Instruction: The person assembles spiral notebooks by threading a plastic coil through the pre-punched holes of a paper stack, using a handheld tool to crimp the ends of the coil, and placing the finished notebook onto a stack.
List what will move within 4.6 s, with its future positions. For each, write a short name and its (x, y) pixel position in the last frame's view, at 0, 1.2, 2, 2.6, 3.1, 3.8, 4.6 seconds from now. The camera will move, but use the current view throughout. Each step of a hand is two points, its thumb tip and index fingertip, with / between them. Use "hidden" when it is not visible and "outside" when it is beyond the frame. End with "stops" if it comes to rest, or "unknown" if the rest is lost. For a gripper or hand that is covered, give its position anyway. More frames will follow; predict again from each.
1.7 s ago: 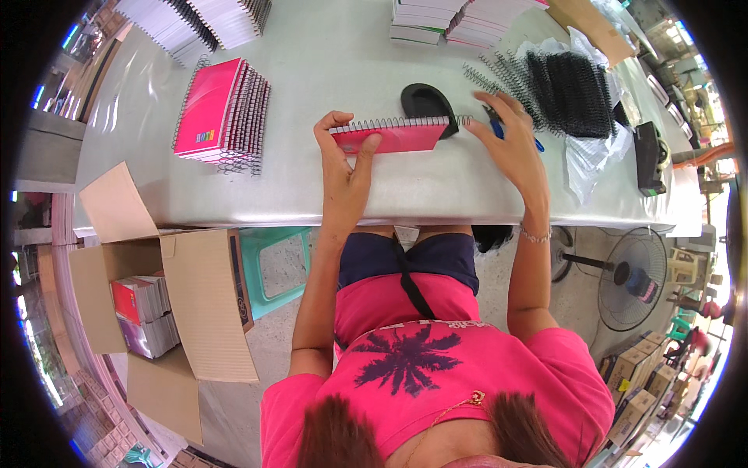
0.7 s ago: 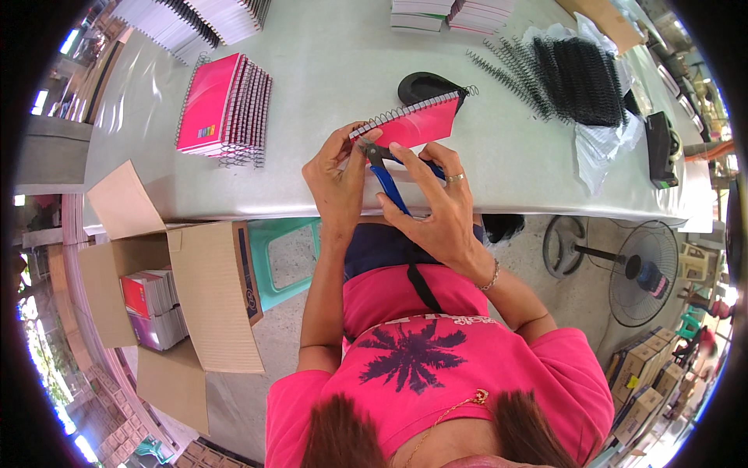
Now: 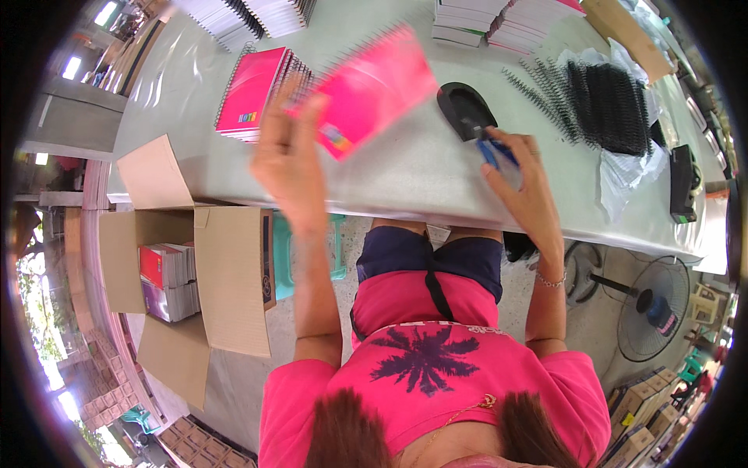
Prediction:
pink spiral notebook: (368, 91) (254, 101) (255, 84) stops
pink spiral notebook: hidden hidden (556, 2) (579, 5) (480, 153) (436, 150) (434, 151)
blue-handled pliers: (491, 146) (541, 142) (549, 149) stops
black horseshoe-shaped rubber pad: (465, 110) (465, 110) (465, 110) (491, 110) stops
left hand: (315, 101)/(298, 84) (280, 43)/(300, 49) (401, 62)/(415, 46) (496, 133)/(500, 101) (470, 143)/(481, 133) (463, 165)/(449, 138) (492, 166)/(458, 141)
right hand: (486, 168)/(490, 135) (532, 150)/(542, 135) outside/(582, 4) (614, 3)/(627, 0) (589, 106)/(591, 80) (648, 120)/(648, 114) (677, 117)/(683, 114)

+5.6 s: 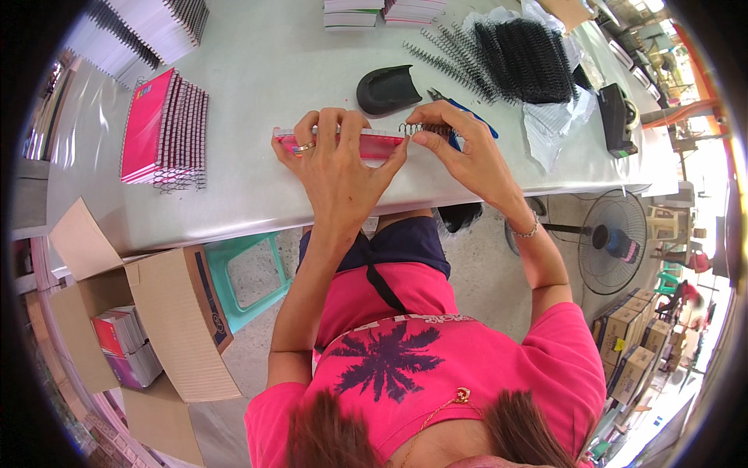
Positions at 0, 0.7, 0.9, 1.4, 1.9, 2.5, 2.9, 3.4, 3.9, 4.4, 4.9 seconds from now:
pink spiral notebook: (341, 144) (342, 143) (343, 142) (349, 135) (342, 139) (331, 146) (326, 148) (336, 150) (333, 150) (334, 153) (328, 146)
black horseshoe-shaped rubber pad: (388, 90) (388, 90) (388, 90) (388, 90) (388, 90) (390, 86) (400, 154) (394, 128) (395, 129) (379, 148) (372, 163)
black spiral coil: (432, 130) (433, 136) (432, 133) (430, 121) (423, 128) (423, 158) (423, 182) (411, 191) (403, 177) (408, 191) (332, 140)
left hand: (395, 145)/(360, 129) (397, 144)/(360, 125) (393, 142)/(360, 122) (367, 130)/(341, 102) (376, 143)/(326, 115) (359, 160)/(313, 125) (361, 160)/(314, 127) (357, 164)/(307, 123) (362, 169)/(297, 106) (360, 170)/(306, 104) (362, 169)/(313, 105)
right hand: (416, 135)/(413, 118) (420, 137)/(416, 123) (416, 137)/(417, 121) (406, 123)/(411, 117) (398, 131)/(397, 125) (370, 115)/(385, 80) (426, 172)/(395, 152) (400, 154)/(391, 127) (396, 162)/(392, 135) (394, 189)/(381, 145) (394, 200)/(369, 155)

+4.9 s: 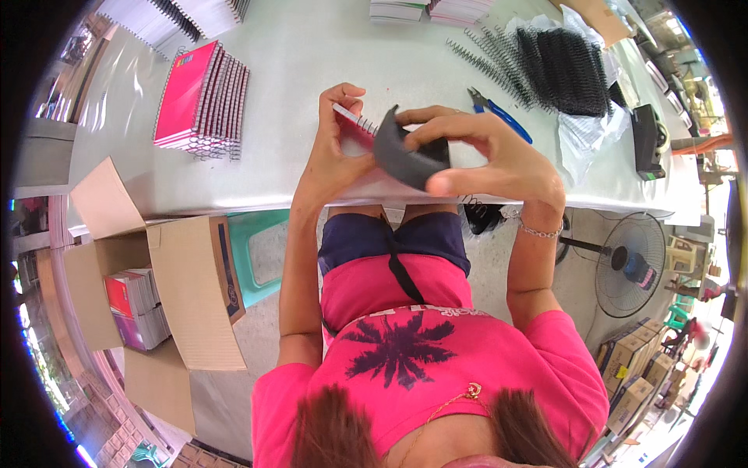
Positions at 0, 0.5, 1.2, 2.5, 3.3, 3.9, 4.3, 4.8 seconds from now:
pink spiral notebook: (365, 132) (387, 141) (407, 125) (168, 70) (183, 91) stops
blue-handled pliers: (493, 112) (493, 112) (485, 122) (476, 109) (488, 113) stops
black horseshoe-shaped rubber pad: (409, 151) (405, 87) (419, 71) stops
black spiral coil: (369, 126) (404, 142) (417, 107) hidden hidden hidden hidden hidden
left hand: (397, 157)/(354, 91) (402, 154)/(359, 92) (378, 120)/(370, 113) (126, 100)/(124, 102) (147, 122)/(153, 126) (201, 202)/(201, 170) (215, 207)/(212, 169) (216, 208)/(218, 189)
right hand: (428, 188)/(406, 144) (400, 112)/(399, 84) (459, 153)/(480, 110) (475, 126)/(477, 103) (509, 67)/(504, 57) (491, 67)/(486, 59) (470, 75)/(467, 68) (479, 92)/(474, 85)

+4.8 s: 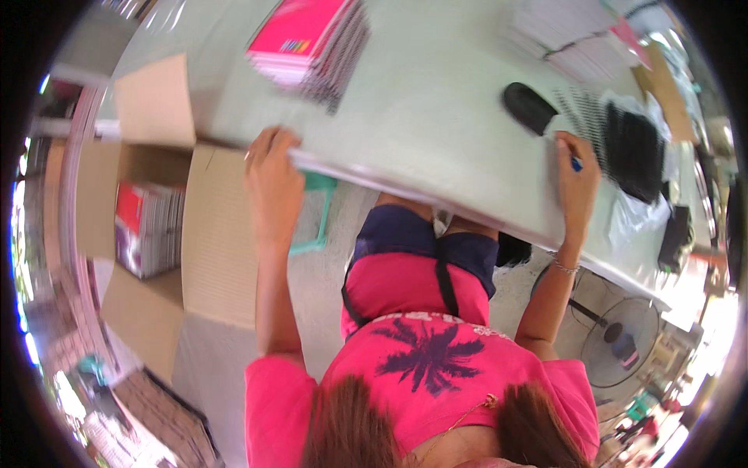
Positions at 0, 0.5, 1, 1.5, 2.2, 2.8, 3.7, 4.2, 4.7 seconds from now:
pink spiral notebook: hidden (615, 34) (585, 108) (472, 155) (466, 145) stops
black spiral coil: hidden hidden hidden hidden (682, 171) (565, 162) (543, 180) (549, 179) (556, 177)
left hand: (278, 159)/(287, 140) (280, 165)/(288, 164) (465, 140)/(484, 113) (470, 152)/(482, 146) (502, 176)/(489, 145) (507, 170)/(483, 145) (501, 168)/(484, 139) (498, 166)/(480, 141) (485, 152)/(461, 114)
right hand: (563, 142)/(560, 134) (641, 58)/(632, 51) (611, 130)/(613, 117) (668, 148)/(666, 141) (678, 170)/(679, 172) (564, 170)/(559, 151) (528, 181)/(525, 165) (526, 172)/(528, 164) (520, 171)/(520, 161)

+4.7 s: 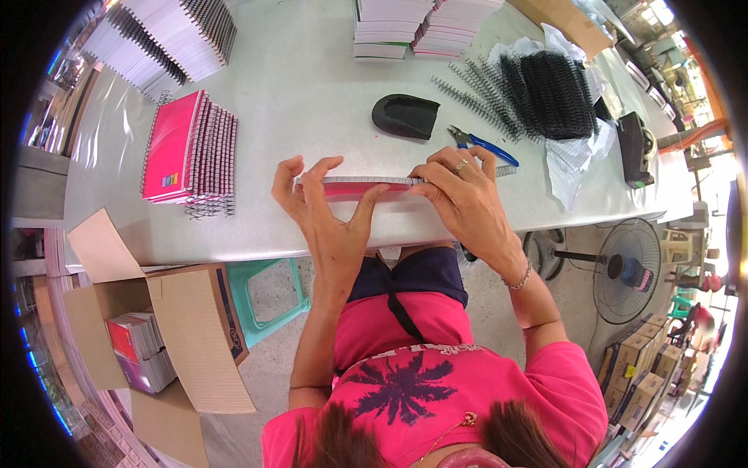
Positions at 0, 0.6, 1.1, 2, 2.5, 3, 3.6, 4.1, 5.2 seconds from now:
pink spiral notebook: (356, 188) (332, 193) (334, 192) (350, 194) (339, 196) (339, 195) (346, 195) (348, 199) (360, 184)
black horseshoe-shaped rubber pad: (406, 117) (390, 138) (393, 138) (403, 167) (394, 183) (414, 153) (399, 187) (369, 174) (388, 148)
black spiral coil: (462, 175) (432, 208) (432, 217) (436, 219) (405, 218) (422, 214) (415, 211) (401, 213) (368, 161)
left hand: (378, 185)/(335, 164) (359, 201)/(319, 181) (367, 207)/(317, 174) (363, 204)/(317, 169) (360, 203)/(308, 159) (372, 206)/(302, 151) (369, 204)/(310, 153) (363, 204)/(311, 156) (356, 178)/(315, 160)
right hand: (421, 188)/(418, 177) (408, 178)/(401, 152) (400, 178)/(401, 146) (415, 208)/(409, 171) (408, 209)/(408, 187) (410, 189)/(421, 151) (411, 208)/(401, 186) (384, 197)/(377, 178) (437, 151)/(459, 115)

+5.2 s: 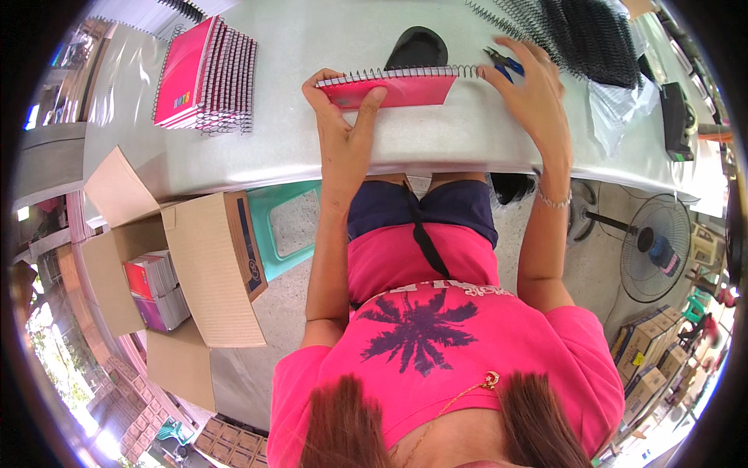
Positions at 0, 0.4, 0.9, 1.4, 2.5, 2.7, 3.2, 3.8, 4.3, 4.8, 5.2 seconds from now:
pink spiral notebook: (389, 90) (401, 87) (403, 87) (400, 88) (146, 81) (180, 74) (188, 70) (181, 63) stops
pink spiral notebook: hidden hidden hidden hidden hidden hidden hidden outside outside outside (398, 58)
blue-handled pliers: (506, 66) (548, 86) (379, 133) (375, 142) (502, 68) (517, 74) stops
black horseshoe-shaped rubber pad: (417, 51) (417, 51) (417, 51) (417, 51) (417, 51) (417, 51) (417, 51) (417, 51) (431, 41) (446, 14) (446, 14)
black spiral coil: (400, 73) (412, 68) (403, 67) (393, 63) (157, 59) (202, 65) (209, 71) hidden hidden hidden hidden
left hand: (385, 88)/(341, 71) (365, 88)/(357, 72) (351, 100)/(350, 81) (342, 113)/(345, 87) (149, 14)/(177, 6) (193, 17)/(217, 15) (207, 16)/(228, 13) (400, 16)/(415, 10) (435, 85)/(441, 28) outside (381, 62)/(395, 44)
right hand: (476, 72)/(499, 40) (519, 93)/(548, 59) (378, 163)/(389, 109) (370, 173)/(380, 129) (507, 77)/(509, 61) (529, 64)/(529, 54) outside outside outside (521, 12)/(521, 5) (650, 49)/(652, 47)

